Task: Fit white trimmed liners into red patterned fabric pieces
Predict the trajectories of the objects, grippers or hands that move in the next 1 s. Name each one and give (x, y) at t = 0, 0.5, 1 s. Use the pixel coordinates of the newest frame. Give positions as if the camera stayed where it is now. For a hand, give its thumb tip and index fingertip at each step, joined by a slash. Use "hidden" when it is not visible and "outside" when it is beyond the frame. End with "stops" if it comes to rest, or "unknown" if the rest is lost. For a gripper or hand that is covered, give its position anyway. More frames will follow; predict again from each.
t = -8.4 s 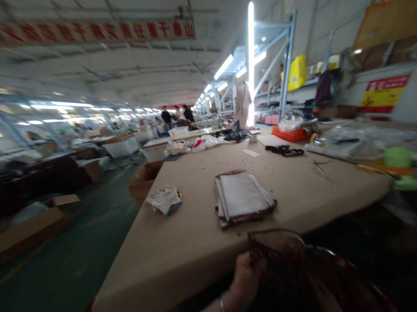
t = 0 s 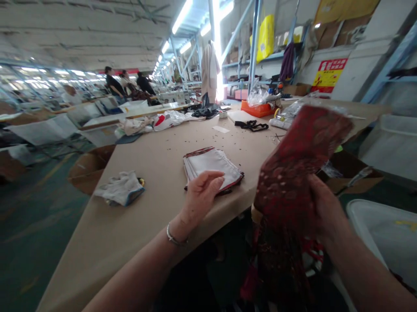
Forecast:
red patterned pouch with white lining: (298, 165) (281, 240) hidden
red patterned pouch with white lining: (212, 165) (212, 165) (208, 173)
left hand: (223, 182)/(225, 180) (217, 196)/(215, 197) (212, 190)/(213, 193)

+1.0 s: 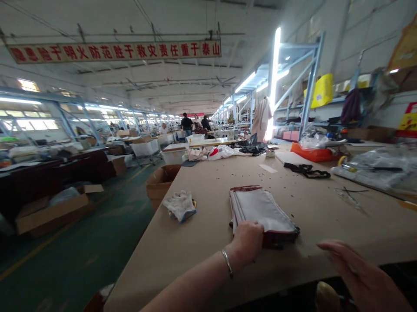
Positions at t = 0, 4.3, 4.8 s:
red patterned pouch with white lining: (264, 214) (311, 281) outside
left hand: (261, 234)/(260, 237) (314, 252)/(309, 253) outside/(323, 293)
right hand: (315, 249)/(304, 240) (339, 305)/(328, 302) unknown

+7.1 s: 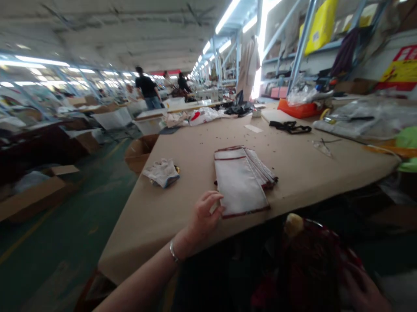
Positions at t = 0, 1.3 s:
right hand: (345, 273)/(343, 271) (247, 196)/(241, 194)

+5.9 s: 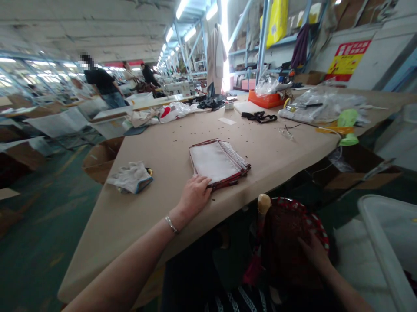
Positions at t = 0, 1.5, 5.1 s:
red patterned pouch with white lining: (214, 162) (207, 161) (254, 219)
left hand: (211, 188)/(213, 182) (207, 181)/(211, 184) (241, 217)/(241, 218)
right hand: (298, 233)/(300, 229) (217, 178)/(216, 178) (270, 216)/(267, 220)

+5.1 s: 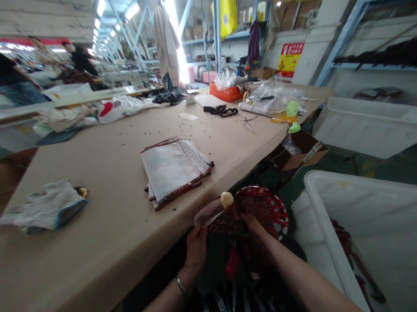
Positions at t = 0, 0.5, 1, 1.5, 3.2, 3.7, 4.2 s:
red patterned pouch with white lining: (223, 218) (242, 222) (259, 225) (248, 243) hidden hidden hidden
red patterned pouch with white lining: (171, 169) (171, 169) (171, 169) (169, 169) (242, 241) (230, 208) (234, 206)
left hand: (208, 221)/(210, 221) (201, 203)/(201, 200) (165, 204)/(167, 195) (162, 194)/(166, 196) (232, 225)/(229, 229) (229, 204)/(228, 210) (220, 212)/(224, 206)

